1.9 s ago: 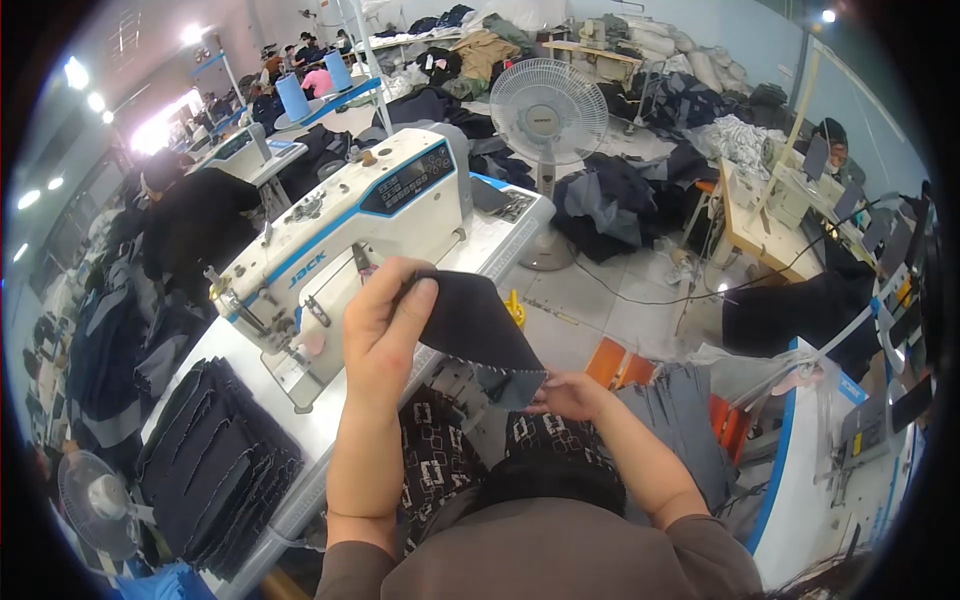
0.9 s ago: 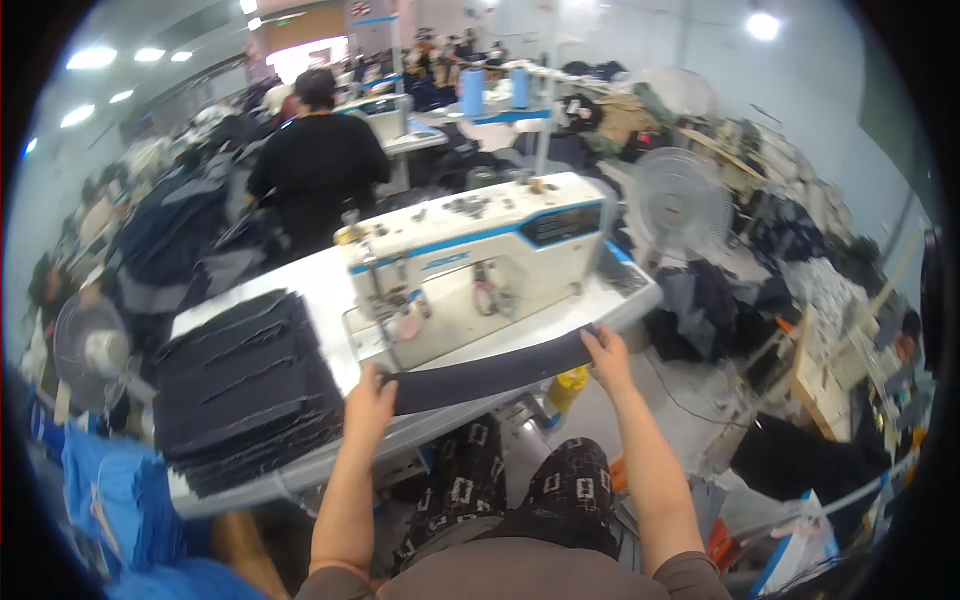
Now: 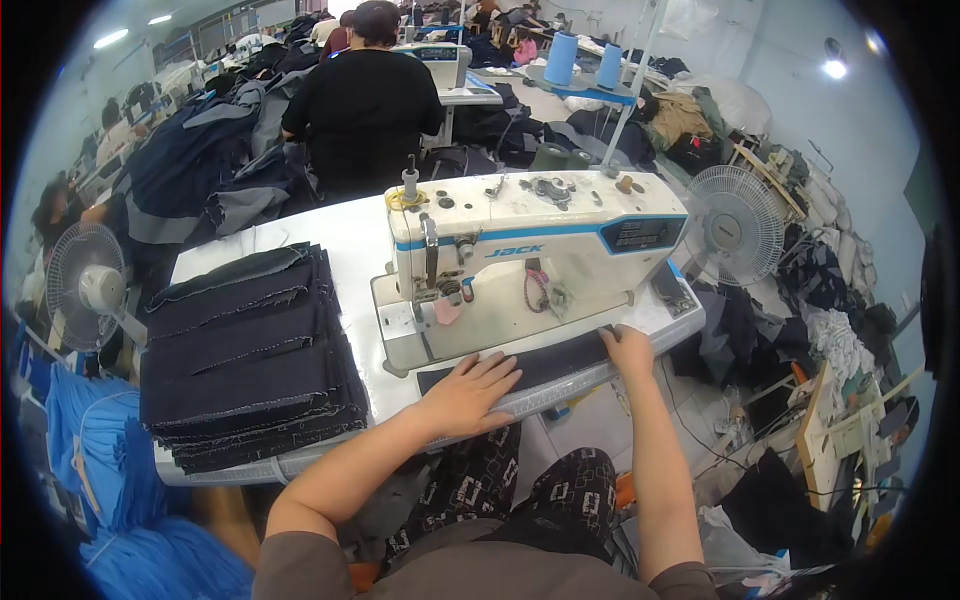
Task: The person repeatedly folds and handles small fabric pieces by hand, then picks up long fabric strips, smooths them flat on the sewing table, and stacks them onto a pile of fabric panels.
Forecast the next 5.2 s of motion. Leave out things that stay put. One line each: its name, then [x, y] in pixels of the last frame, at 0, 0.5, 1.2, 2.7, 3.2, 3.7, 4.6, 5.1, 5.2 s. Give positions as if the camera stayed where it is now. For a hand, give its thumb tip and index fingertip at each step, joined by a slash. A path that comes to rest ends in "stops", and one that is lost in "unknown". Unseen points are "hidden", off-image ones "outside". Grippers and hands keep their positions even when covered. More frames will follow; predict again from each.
dark denim fabric strip: [534, 364] [524, 359] [520, 361] [530, 362] [563, 349] [529, 365] stops
right hand: [601, 330]/[614, 340] [518, 406]/[522, 364] [531, 381]/[534, 348] [541, 373]/[561, 336] [557, 359]/[587, 325] [552, 358]/[573, 327] [543, 375]/[555, 342] [598, 354]/[591, 330] [600, 352]/[594, 329]

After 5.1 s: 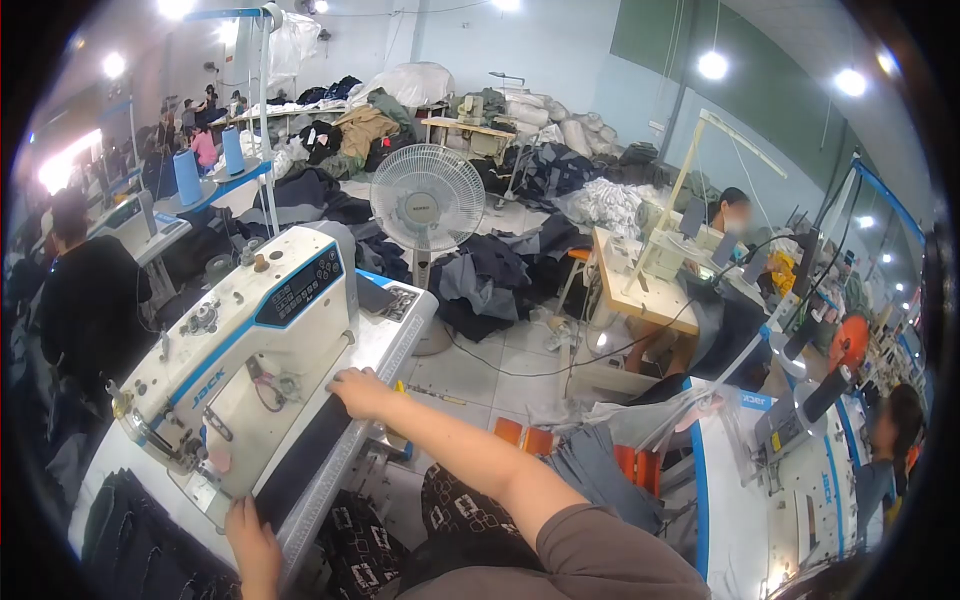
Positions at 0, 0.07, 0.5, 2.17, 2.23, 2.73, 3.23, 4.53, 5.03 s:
dark denim fabric strip: [305, 457] [304, 457] [298, 483] hidden hidden hidden hidden hidden hidden
left hand: [269, 529]/[252, 499] [268, 526]/[245, 499] [239, 574]/[215, 554] outside/[281, 594] outside/[314, 579] [274, 558]/[302, 560] [364, 591]/[368, 563] [445, 529]/[446, 504] [463, 536]/[460, 524]
right hand: [349, 403]/[330, 389] [350, 401]/[332, 387] [337, 413]/[326, 397] [616, 474]/[618, 455] [585, 488]/[587, 466] [530, 508]/[530, 483] [545, 502]/[541, 483] [491, 522]/[470, 501] [493, 504]/[479, 475]

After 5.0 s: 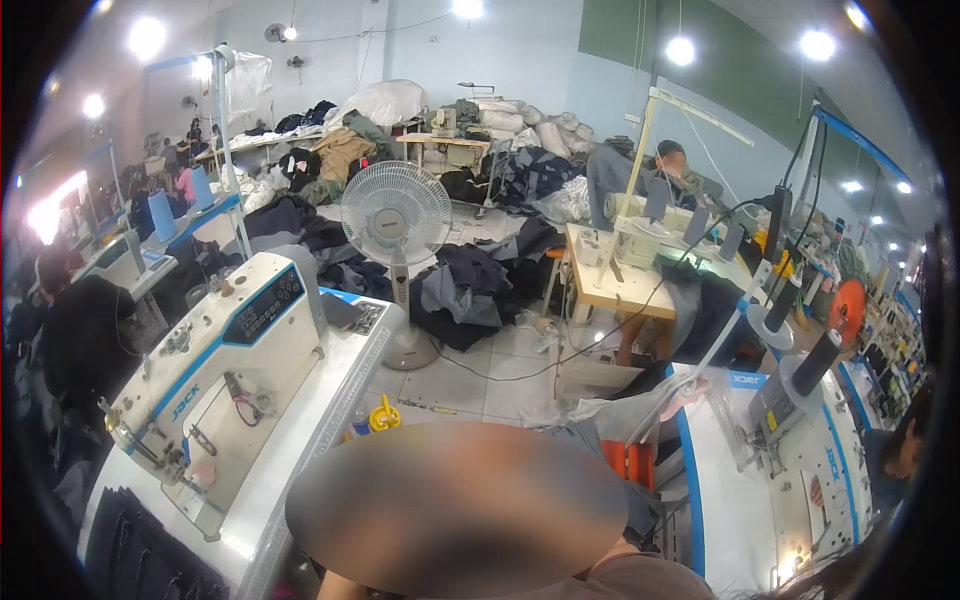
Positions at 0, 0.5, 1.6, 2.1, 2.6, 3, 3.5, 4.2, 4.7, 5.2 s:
dark denim fabric strip: hidden hidden [400, 528] [392, 481] [425, 491] [416, 500] [416, 499] [423, 503] [423, 517] [406, 532]
left hand: [416, 535]/[413, 523] [421, 545]/[426, 529] [383, 510]/[376, 502] [383, 505]/[374, 487] [417, 513]/[411, 507] [400, 483]/[398, 483] [398, 485]/[393, 486] [400, 496]/[399, 496] [392, 513]/[386, 510] [385, 518]/[379, 510]
right hand: [438, 502]/[422, 473] [432, 509]/[433, 508] [431, 570]/[416, 560] [420, 475]/[415, 461] [412, 466]/[415, 452] [408, 478]/[408, 464] [409, 476]/[412, 465] [411, 478]/[414, 466] [424, 505]/[415, 490] [409, 511]/[407, 500]

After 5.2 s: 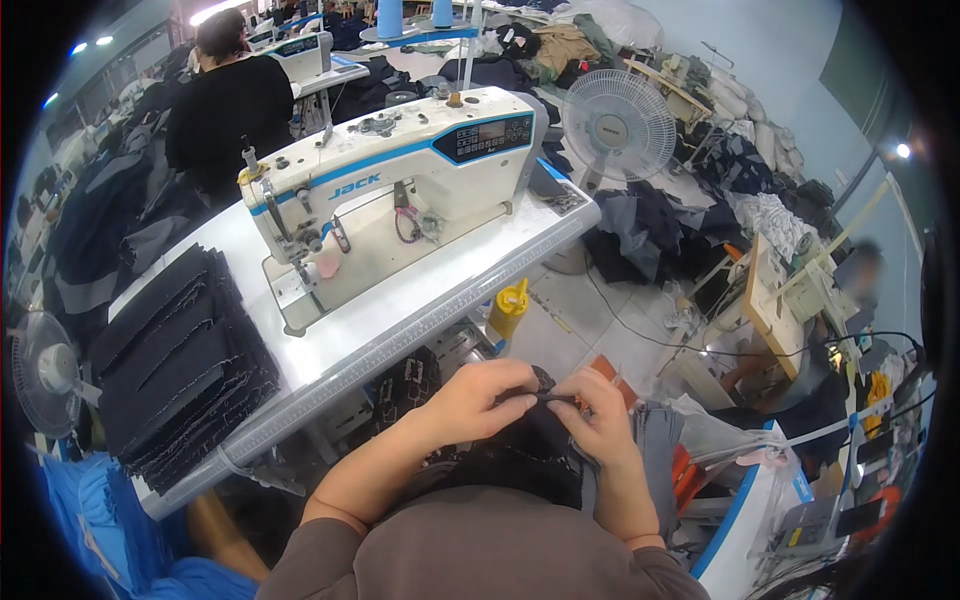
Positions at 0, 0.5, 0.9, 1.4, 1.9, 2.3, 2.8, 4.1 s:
dark denim fabric strip: [537, 427] [559, 394] [524, 367] [560, 441] [537, 425] [534, 422] [576, 363] [564, 407]
left hand: [529, 404]/[528, 392] [534, 361]/[544, 352] [409, 308]/[426, 283] [529, 454]/[546, 440] [520, 408]/[522, 398] [520, 399]/[519, 389] [549, 391]/[540, 383] [561, 387]/[555, 377]
right hand: [552, 408]/[556, 397] [565, 429]/[546, 391] [612, 408]/[597, 388] [556, 436]/[555, 424] [544, 457]/[526, 446] [536, 471]/[524, 450] [591, 371]/[602, 350] [566, 382]/[584, 375]

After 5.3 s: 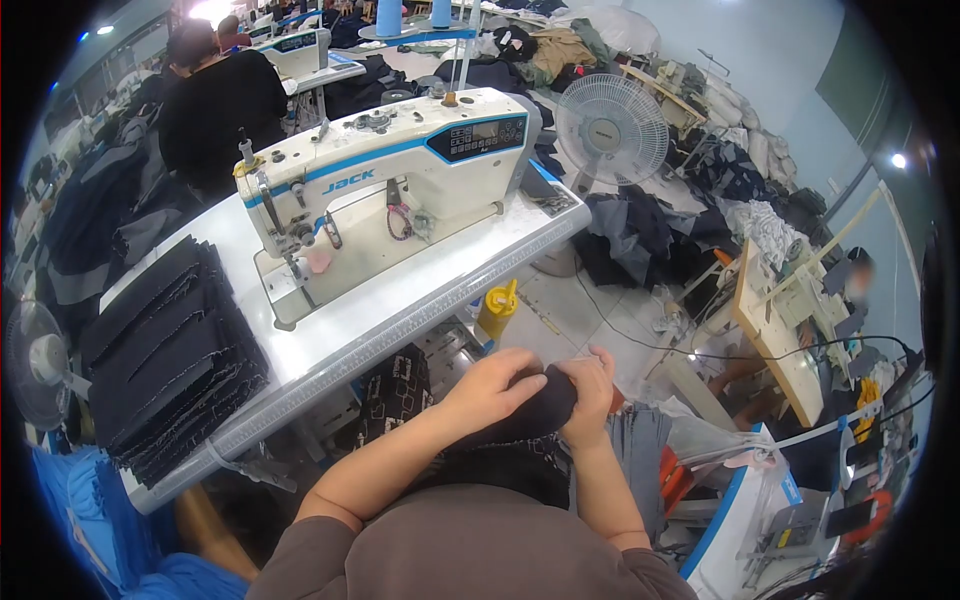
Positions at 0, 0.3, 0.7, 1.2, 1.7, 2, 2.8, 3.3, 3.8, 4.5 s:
dark denim fabric strip: [540, 409] [544, 407] [549, 416] [537, 434] [524, 434] [520, 432] [510, 432] [576, 401] [591, 377] [415, 279]
left hand: [540, 383]/[534, 377] [538, 387]/[532, 382] [544, 395]/[538, 391] [546, 399]/[539, 397] [538, 396]/[530, 393] [541, 398]/[539, 389] [546, 391]/[542, 386] [505, 432]/[525, 394] [465, 405]/[475, 385] [363, 312]/[363, 281]
right hand: [547, 382]/[559, 371] [544, 387]/[557, 376] [551, 394]/[566, 384] [548, 408]/[560, 396] [551, 417]/[550, 396] [554, 403]/[552, 393] [545, 410]/[545, 407] [634, 373]/[630, 366] [682, 331]/[678, 319] [489, 239]/[500, 237]

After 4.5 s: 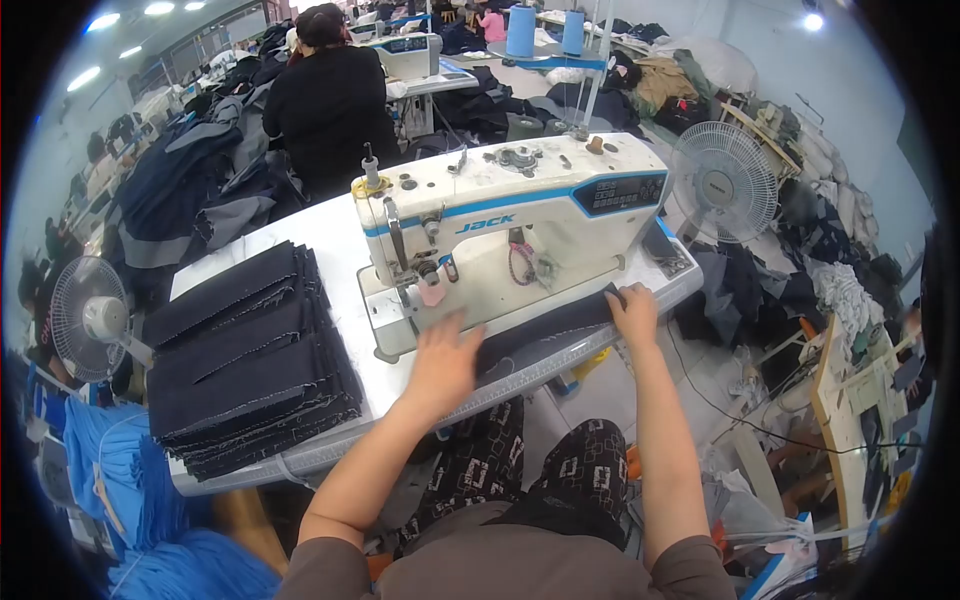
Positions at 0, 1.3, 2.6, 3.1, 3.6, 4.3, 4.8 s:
dark denim fabric strip: [533, 330] [551, 330] [563, 326] [540, 337] [501, 354] [516, 345] [527, 338]
left hand: [477, 360]/[482, 328] [539, 403]/[541, 346] [575, 363]/[567, 313] [516, 393]/[509, 341] [572, 359]/[555, 312] unknown
right hand: [609, 297]/[619, 295] [578, 314]/[587, 287] [580, 310]/[591, 288] [563, 322]/[586, 289] [571, 318]/[584, 288] [527, 345]/[535, 311] [562, 315]/[582, 285]

